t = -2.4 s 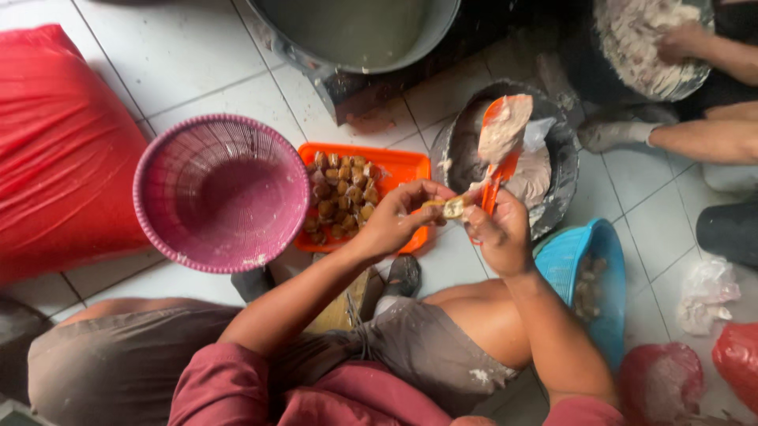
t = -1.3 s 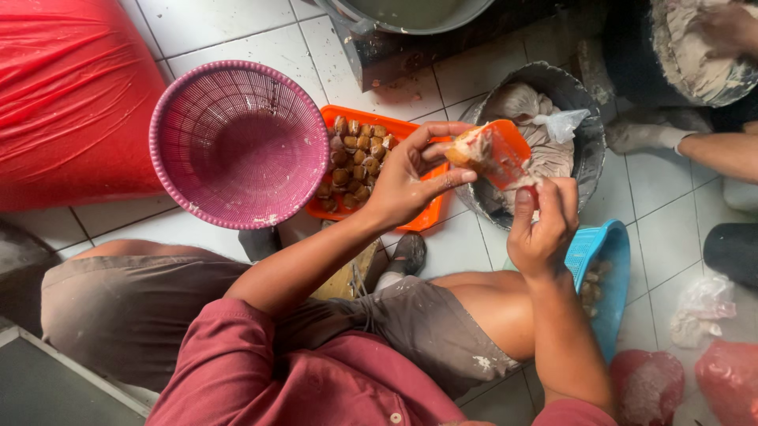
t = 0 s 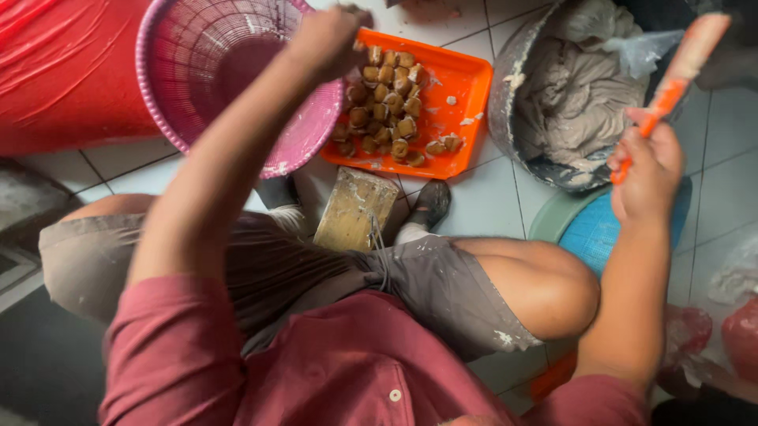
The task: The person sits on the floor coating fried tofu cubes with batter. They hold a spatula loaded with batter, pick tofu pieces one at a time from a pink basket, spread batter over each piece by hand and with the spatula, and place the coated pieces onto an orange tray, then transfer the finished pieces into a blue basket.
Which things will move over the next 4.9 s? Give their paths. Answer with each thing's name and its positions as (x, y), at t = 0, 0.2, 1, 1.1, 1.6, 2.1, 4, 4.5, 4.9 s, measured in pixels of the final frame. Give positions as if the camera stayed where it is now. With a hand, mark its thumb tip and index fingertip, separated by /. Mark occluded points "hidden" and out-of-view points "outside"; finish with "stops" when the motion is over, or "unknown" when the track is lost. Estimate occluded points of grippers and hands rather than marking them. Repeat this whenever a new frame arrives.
orange plastic spatula: (669, 95) (575, 129) (518, 113) stops
orange plastic tray: (403, 104) (403, 104) (407, 104) (406, 103) (408, 115) (409, 169) hidden hidden hidden
pile of batter-coated tofu cubes: (385, 104) (385, 104) (385, 104) (385, 104) (377, 102) (373, 152) hidden outside outside
left hand: (370, 54)/(367, 31) (235, 81)/(233, 37) (245, 187)/(244, 165) (242, 190)/(235, 171) (259, 200)/(281, 170) (262, 214)/(279, 176) (246, 199)/(251, 182) (245, 199)/(255, 176) (252, 205)/(261, 170)
right hand: (626, 135)/(622, 120) (571, 147)/(569, 140) (468, 134)/(486, 119) (459, 130)/(467, 120) (466, 159)/(469, 160) (478, 237)/(477, 223) unknown

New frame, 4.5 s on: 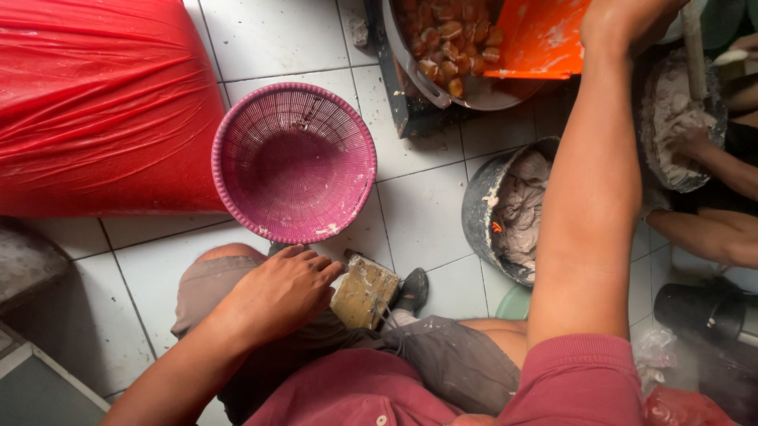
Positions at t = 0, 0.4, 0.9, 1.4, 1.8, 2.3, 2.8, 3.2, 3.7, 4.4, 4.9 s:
orange plastic tray: hidden hidden (628, 72) (572, 225) (446, 254) (412, 202) (399, 190) stops
pink plastic basket: (294, 163) (294, 163) (294, 163) (298, 163) (308, 105) (346, 75) stops
left hand: (326, 289)/(334, 269) (330, 294)/(338, 264) (333, 278)/(342, 246) (255, 204)/(239, 207) (279, 154)/(283, 162) (283, 166)/(284, 158) (237, 159)/(242, 150) (324, 150)/(327, 141) (408, 195)/(406, 182) outside outside/(623, 385)

